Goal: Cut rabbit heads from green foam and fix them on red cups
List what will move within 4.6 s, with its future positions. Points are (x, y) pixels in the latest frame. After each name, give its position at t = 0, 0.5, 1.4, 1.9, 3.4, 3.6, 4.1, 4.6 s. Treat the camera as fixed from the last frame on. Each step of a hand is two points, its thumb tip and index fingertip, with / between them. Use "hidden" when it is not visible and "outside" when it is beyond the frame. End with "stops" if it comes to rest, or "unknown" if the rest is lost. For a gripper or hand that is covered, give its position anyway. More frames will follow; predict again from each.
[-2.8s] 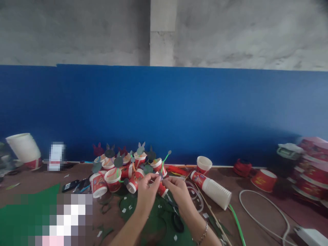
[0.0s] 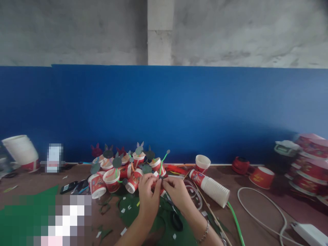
red paper cup with straws: (161, 189) (160, 186) (161, 186) (160, 187) (161, 192) (163, 197) (169, 207) (169, 209)
green foam rabbit head: hidden hidden (172, 177) (165, 184) (154, 167) (160, 170) (171, 177) (171, 177)
left hand: (158, 179)/(160, 184) (154, 174)/(155, 177) (155, 175)/(155, 179) (156, 177)/(157, 181) (157, 180)/(159, 183) (161, 184)/(163, 188) (169, 194)/(172, 199) (169, 194)/(171, 200)
right hand: (163, 180)/(162, 189) (173, 181)/(172, 189) (173, 179)/(171, 175) (163, 184)/(162, 188) (171, 175)/(172, 178) (182, 166)/(183, 168) (179, 170)/(182, 173) (178, 172)/(181, 173)

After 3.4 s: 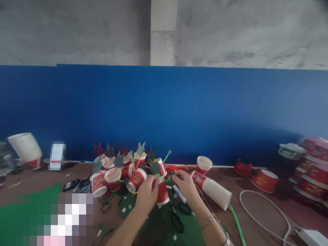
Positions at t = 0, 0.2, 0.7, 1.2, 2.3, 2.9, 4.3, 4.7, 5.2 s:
red paper cup with straws: (162, 193) (164, 198) (170, 208) (170, 209) (170, 208) (168, 202) (156, 194) (149, 206) (148, 209)
green foam rabbit head: (155, 167) (162, 171) (172, 177) (172, 178) (172, 177) (169, 173) (151, 169) (148, 176) (148, 182)
left hand: (158, 180)/(160, 183) (162, 184)/(164, 189) (170, 195)/(173, 200) (170, 195)/(172, 201) (168, 194)/(171, 199) (166, 189)/(169, 194) (154, 182)/(155, 187) (151, 189)/(148, 196) (150, 190)/(148, 193)
right hand: (172, 176)/(173, 179) (184, 167)/(184, 169) (180, 171)/(183, 174) (179, 173)/(183, 174) (176, 173)/(176, 168) (175, 174)/(174, 173) (177, 186)/(175, 191) (168, 193)/(164, 191) (175, 176)/(173, 179)

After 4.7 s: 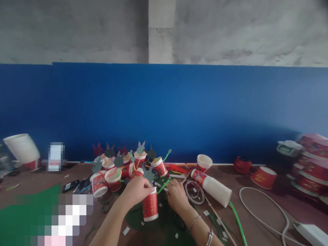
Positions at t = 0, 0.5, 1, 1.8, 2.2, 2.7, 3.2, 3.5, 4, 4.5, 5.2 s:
red paper cup with straws: (150, 205) (149, 208) (153, 212) (153, 214) (152, 210) (148, 210) (156, 205) stops
white marker pen: (168, 183) (170, 179) (174, 176) (179, 179) (179, 182) (161, 191) (177, 192) (173, 194) stops
left hand: (152, 188)/(149, 195) (151, 189)/(149, 192) (164, 184)/(169, 182) (165, 188)/(170, 191) (161, 185)/(160, 179) (144, 177)/(143, 174) (151, 175)/(147, 181) stops
right hand: (169, 192)/(165, 190) (176, 175)/(173, 178) (169, 174)/(169, 179) (169, 173)/(168, 185) (170, 174)/(171, 187) (156, 200)/(155, 192) (167, 181)/(162, 176) (163, 184)/(164, 188) stops

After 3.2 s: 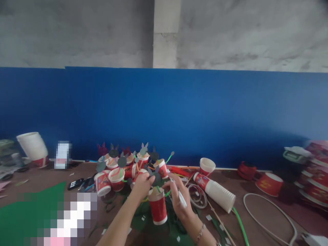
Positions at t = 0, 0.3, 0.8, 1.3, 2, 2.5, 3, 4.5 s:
white marker pen: (179, 194) (175, 196) (174, 196) (174, 197) (174, 196) (174, 195) (174, 195) (168, 210)
right hand: (170, 183)/(165, 178) (166, 186)/(166, 190) (166, 188)/(166, 191) (166, 188)/(166, 192) (166, 187)/(167, 191) (166, 187)/(167, 191) (166, 187)/(167, 192) (161, 197)/(160, 198)

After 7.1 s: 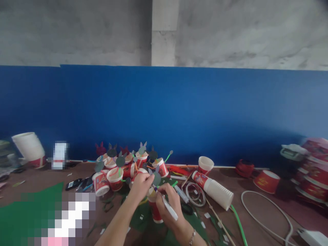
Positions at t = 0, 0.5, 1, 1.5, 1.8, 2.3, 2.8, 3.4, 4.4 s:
white marker pen: (168, 206) (169, 206) (169, 205) (170, 205) (170, 204) (177, 197) stops
right hand: (160, 195)/(158, 195) (161, 195)/(159, 196) (160, 194)/(159, 196) (161, 194)/(160, 196) (160, 194)/(160, 196) (167, 185)/(164, 184) (166, 185)/(168, 191) stops

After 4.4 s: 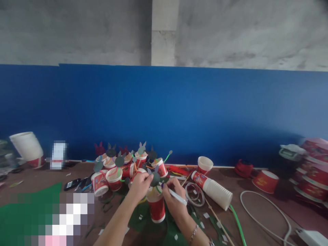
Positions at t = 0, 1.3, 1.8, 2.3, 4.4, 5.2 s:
red paper cup with straws: (156, 206) (156, 205) (158, 206) (156, 202) (159, 203) (142, 191)
green foam rabbit head: (155, 178) (154, 178) (153, 178) (152, 177) (156, 178) (140, 176)
white marker pen: (175, 195) (181, 199) (184, 192) (183, 190) (181, 191) (179, 196)
left hand: (154, 175)/(146, 183) (153, 174)/(146, 183) (152, 175)/(145, 183) (148, 171)/(148, 171) (159, 179)/(160, 170) (152, 209)/(161, 200)
right hand: (165, 185)/(167, 190) (170, 182)/(171, 185) (177, 177)/(172, 174) (175, 177)/(172, 176) (180, 191)/(173, 183) (179, 197)/(176, 196)

